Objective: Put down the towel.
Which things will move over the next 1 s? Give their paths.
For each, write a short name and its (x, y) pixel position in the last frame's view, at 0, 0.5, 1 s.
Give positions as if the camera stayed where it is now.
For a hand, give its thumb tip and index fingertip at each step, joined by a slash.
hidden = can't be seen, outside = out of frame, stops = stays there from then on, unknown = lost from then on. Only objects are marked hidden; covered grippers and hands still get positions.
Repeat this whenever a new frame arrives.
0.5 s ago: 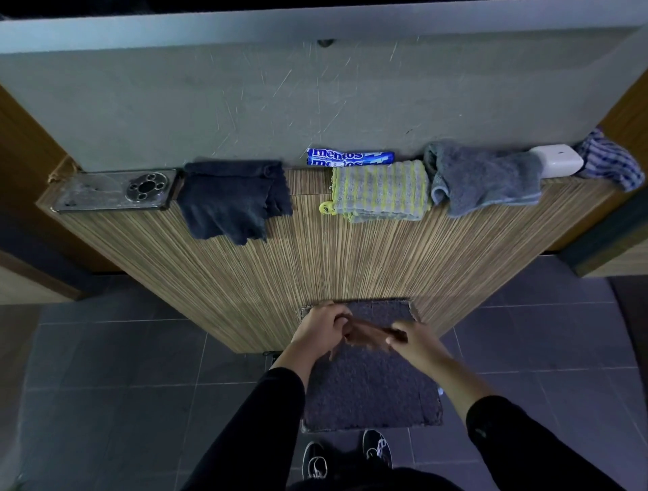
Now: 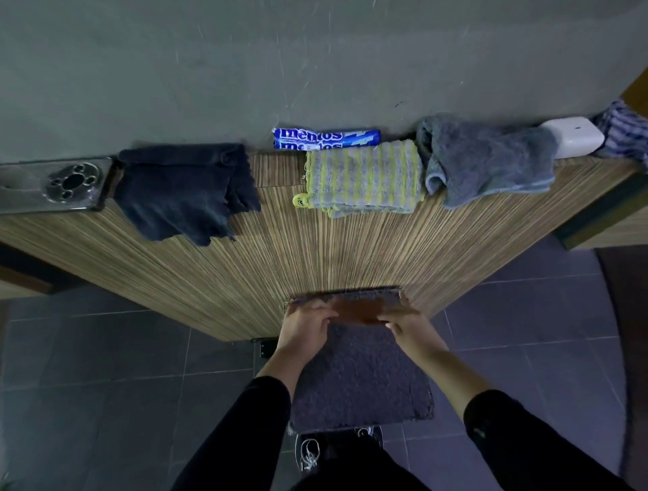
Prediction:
brown towel: (356, 311) (358, 367) (362, 372)
left hand: (323, 319)/(335, 313) (336, 390)/(343, 378) (341, 342)/(341, 335)
right hand: (393, 323)/(378, 315) (384, 392)/(375, 389) (373, 348)/(372, 343)

